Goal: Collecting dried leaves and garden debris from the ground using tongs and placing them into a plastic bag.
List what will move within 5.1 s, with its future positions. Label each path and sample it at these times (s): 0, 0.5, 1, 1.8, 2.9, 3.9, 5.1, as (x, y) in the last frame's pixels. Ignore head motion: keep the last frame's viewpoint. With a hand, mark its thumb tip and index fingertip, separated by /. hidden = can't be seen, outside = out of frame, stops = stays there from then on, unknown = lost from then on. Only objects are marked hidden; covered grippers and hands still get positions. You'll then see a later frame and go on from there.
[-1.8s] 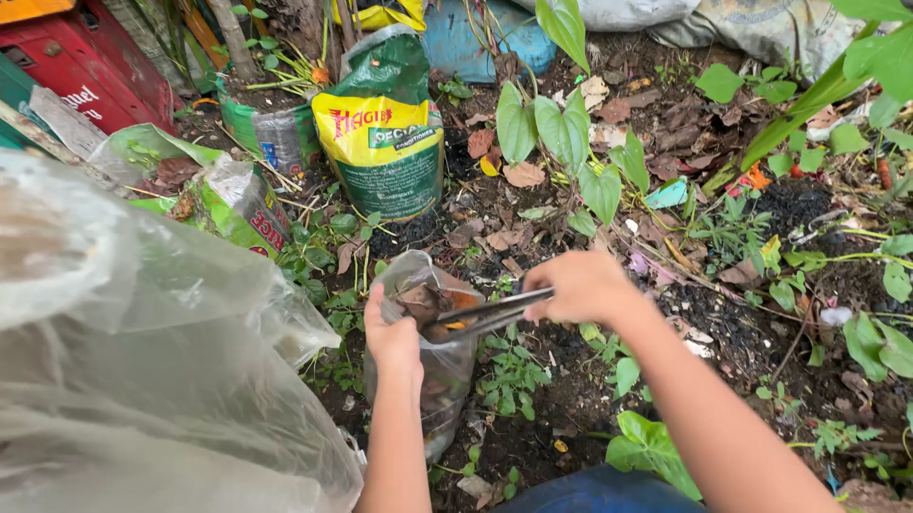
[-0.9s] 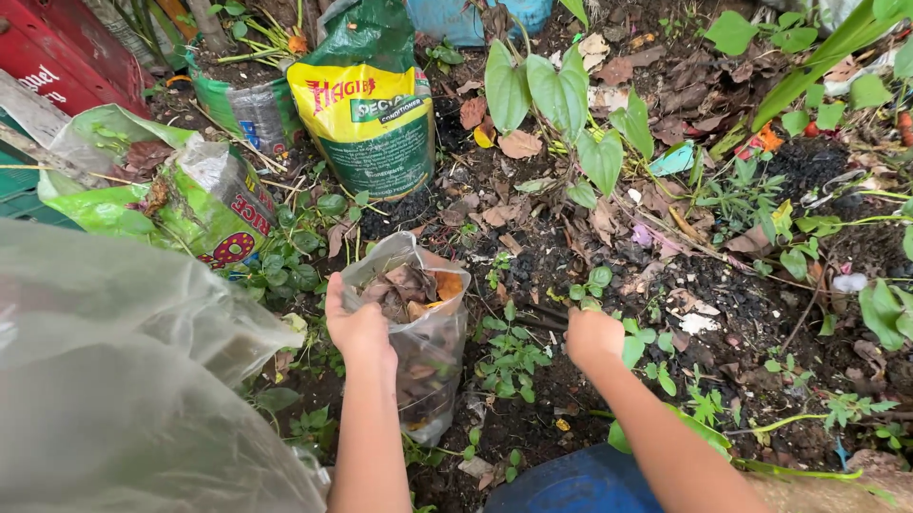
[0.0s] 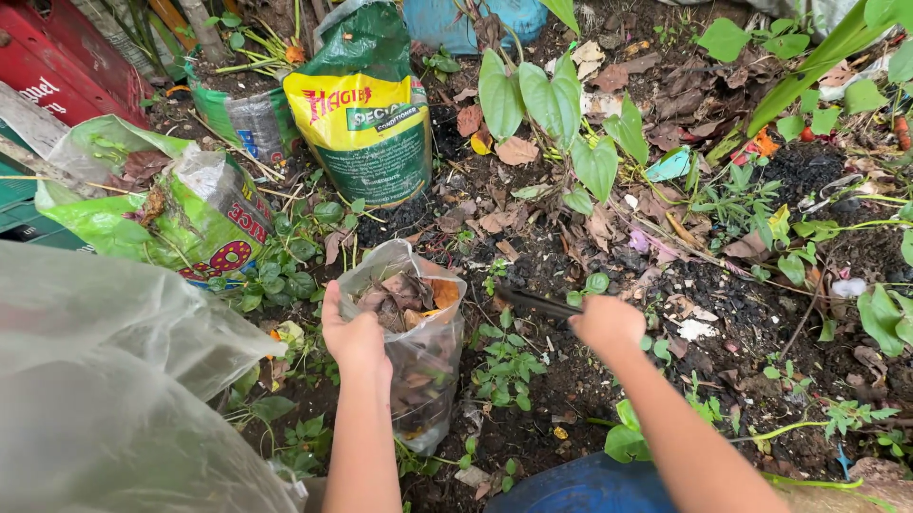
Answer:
metal tongs: (545, 305) (541, 320) (552, 261) (562, 242) (617, 260) (655, 269) (535, 316)
small clear plastic bag of dried leaves: (409, 339) (409, 338) (407, 341) (413, 338) (450, 324) (447, 328) (432, 348)
left hand: (376, 318)/(334, 283) (375, 316)/(334, 281) (388, 312)/(350, 276) (395, 306)/(358, 266) (438, 291)/(400, 247) (441, 282)/(407, 248) (436, 319)/(406, 273)
right hand: (571, 322)/(587, 322) (558, 336)/(572, 332) (607, 283)/(618, 276) (623, 283)/(639, 272) (635, 288)/(661, 284) (691, 304)/(704, 297) (634, 322)/(623, 318)

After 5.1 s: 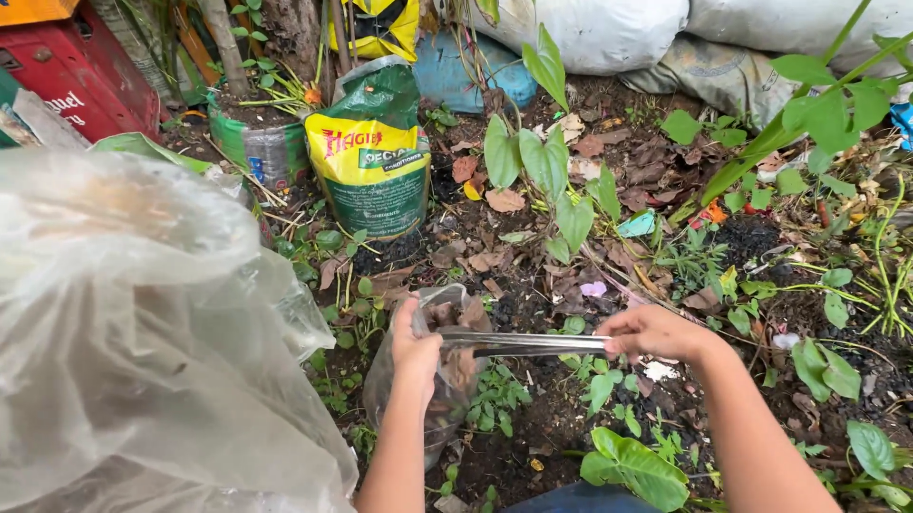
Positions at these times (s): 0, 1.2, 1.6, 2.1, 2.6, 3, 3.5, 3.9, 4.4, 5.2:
metal tongs: (525, 343) (506, 258) (490, 273) (576, 214) (576, 207) (546, 231) (506, 341) (485, 401) (455, 375) (416, 379)
small clear plastic bag of dried leaves: (432, 368) (427, 368) (433, 364) (493, 343) (516, 367) (470, 375) (347, 330) (337, 342) (310, 327) (283, 342)
left hand: (439, 342)/(413, 299) (417, 338)/(390, 299) (423, 320)/(391, 278) (446, 292)/(414, 244) (525, 304)/(503, 265) (457, 318)/(464, 279) (323, 281)/(283, 254) (313, 271)/(265, 263) (234, 286)/(228, 277) (189, 326)/(188, 323)
right hand: (608, 351)/(600, 348) (556, 308)/(575, 331) (490, 321)/(496, 333) (548, 296)/(553, 293) (536, 305)/(530, 301) (491, 300)/(493, 295) (529, 358)/(569, 345) (515, 401)/(521, 380) (473, 401)/(492, 391) (405, 399)/(400, 392)

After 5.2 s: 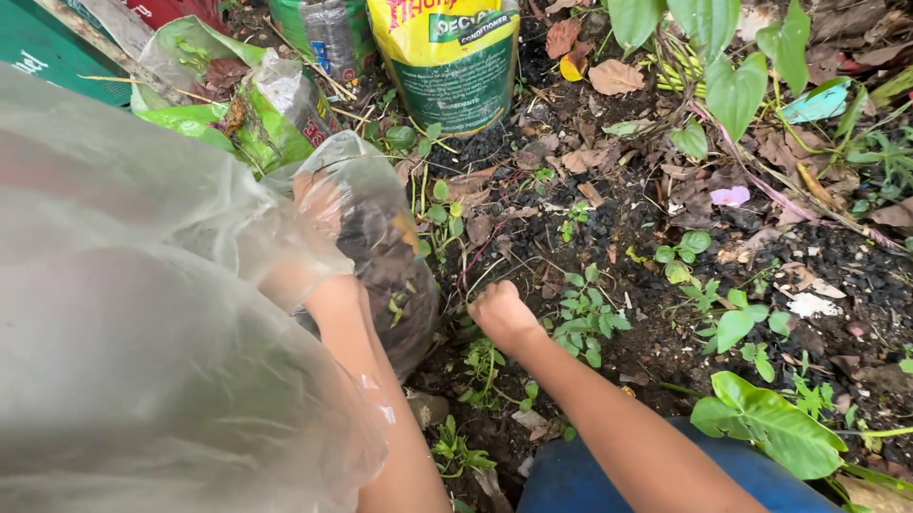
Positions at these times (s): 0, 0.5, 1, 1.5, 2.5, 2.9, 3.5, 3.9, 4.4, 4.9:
metal tongs: (505, 299) (480, 299) (599, 268) (675, 212) (665, 183) (624, 200) (612, 255) (585, 260) (563, 262) (634, 237)
small clear plastic bag of dried leaves: (368, 249) (374, 252) (412, 254) (445, 236) (518, 275) (515, 266) stops
left hand: (279, 230)/(278, 226) (295, 222)/(294, 228) (351, 215)/(359, 196) (417, 204)/(367, 155) (483, 225)/(453, 176) (474, 206)/(452, 169) (443, 191)/(442, 178) (454, 203)/(452, 190) (470, 228)/(481, 215) (459, 228)/(449, 183)
right hand: (492, 318)/(487, 310) (523, 302)/(515, 296) (659, 293)/(675, 281) (736, 261)/(747, 267) (765, 243)/(765, 244) (712, 254)/(717, 239) (698, 276)/(710, 261) (659, 277)/(673, 261) (604, 279)/(621, 265) (720, 267)/(730, 232)

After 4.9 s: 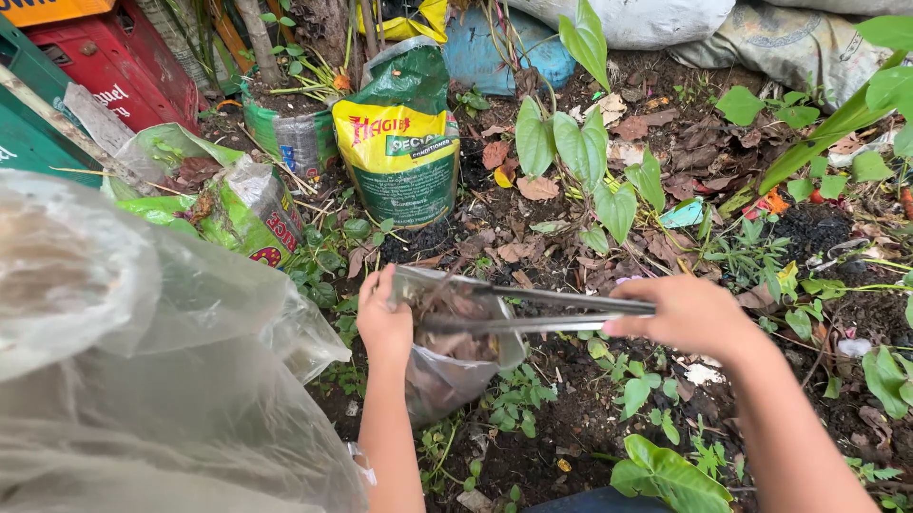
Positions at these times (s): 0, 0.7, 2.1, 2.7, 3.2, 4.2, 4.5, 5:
metal tongs: (542, 311) (577, 282) (546, 265) (539, 261) (550, 233) (600, 279) (624, 277) (614, 268)
small clear plastic bag of dried leaves: (447, 342) (422, 324) (429, 315) (432, 313) (431, 312) (430, 317) (437, 320) (438, 332)
clump of tan dried leaves: hidden (514, 237) (514, 237) (520, 234) (516, 241) (535, 243) (547, 231) (489, 211)
left hand: (400, 306)/(391, 268) (396, 279)/(360, 251) (415, 280)/(379, 254) (420, 285)/(382, 261) (428, 282)/(394, 255) (433, 290)/(398, 259) (437, 300)/(411, 266) (439, 316)/(403, 278)
right hand: (605, 333)/(612, 305) (593, 308)/(621, 315) (562, 285)/(582, 285) (555, 277)/(570, 276) (567, 257)/(592, 274) (633, 308)/(647, 308) (669, 311)/(678, 309) (702, 309)/(695, 307)

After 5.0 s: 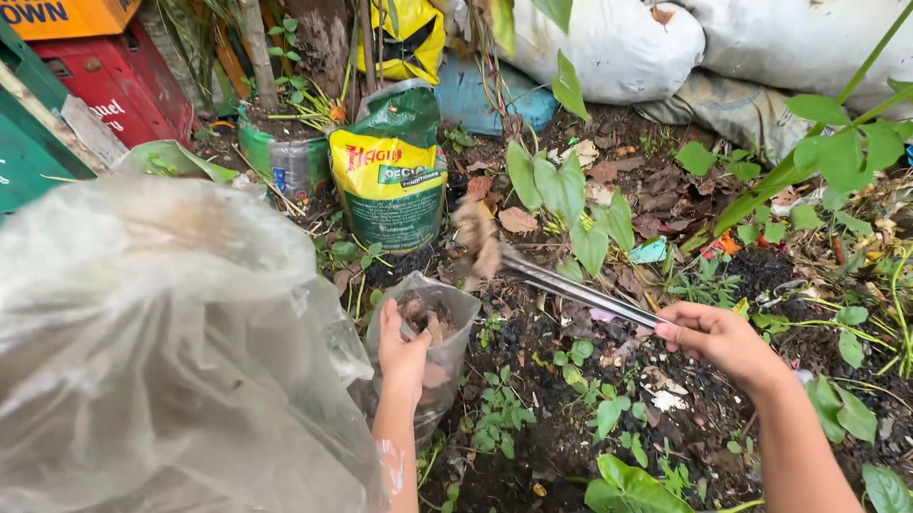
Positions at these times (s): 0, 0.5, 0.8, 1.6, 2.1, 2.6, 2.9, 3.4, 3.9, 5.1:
metal tongs: (585, 294) (487, 361) (445, 357) (600, 325) (576, 327) (586, 317) (600, 322) (612, 323) (589, 279) (520, 367)
small clear plastic bag of dried leaves: (425, 351) (408, 359) (407, 359) (416, 357) (430, 346) (434, 341) (435, 342) (427, 339) (415, 358) (410, 360)
clump of dark brown dried leaves: hidden hidden hidden hidden hidden (572, 308) (583, 314) (567, 289) (522, 252) hidden
left hand: (427, 335)/(393, 299) (421, 352)/(389, 308) (416, 357)/(391, 311) (435, 341)/(403, 301) (445, 328)/(417, 291) (447, 322)/(416, 285) (447, 322)/(416, 285) (446, 320)/(414, 285) (445, 326)/(410, 293) (437, 349)/(406, 307)
right hand: (659, 329)/(653, 328) (523, 370)/(526, 358) (476, 361)/(478, 350) (639, 341)/(664, 361) (592, 342)/(625, 346) (598, 337)/(621, 341) (608, 341)/(623, 336) (639, 354)/(653, 349) (658, 325)/(657, 325) (574, 371)/(570, 360)

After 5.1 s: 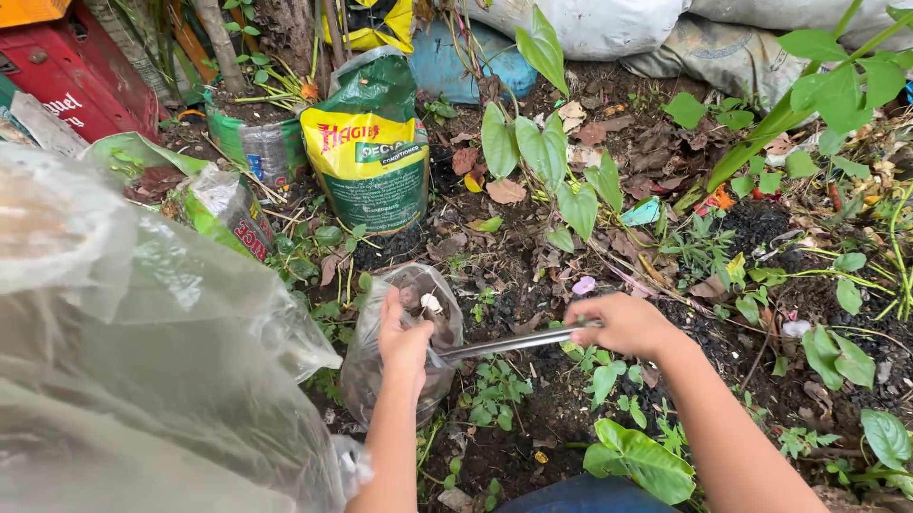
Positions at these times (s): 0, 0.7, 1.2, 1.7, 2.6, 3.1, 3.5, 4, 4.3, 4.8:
metal tongs: (516, 342) (537, 312) (582, 277) (554, 344) (594, 303) (586, 296) (600, 301) (600, 278) (571, 238) (498, 340)
small clear plastic bag of dried leaves: (404, 342) (406, 338) (409, 340) (413, 342) (417, 334) (421, 330) (421, 331) (415, 336) (421, 332) (407, 340)
small clump of brown leaf debris: hidden hidden hidden hidden (560, 296) (560, 296) (563, 295) (524, 249) (470, 210) (421, 314)
right hand: (573, 343)/(568, 331) (605, 321)/(597, 299) (620, 313)/(629, 298) (575, 363)/(589, 356) (613, 329)/(630, 326) (602, 320)/(621, 319) (624, 325)/(636, 316) (656, 305)/(668, 303) (656, 279)/(661, 276) (548, 342)/(550, 327)

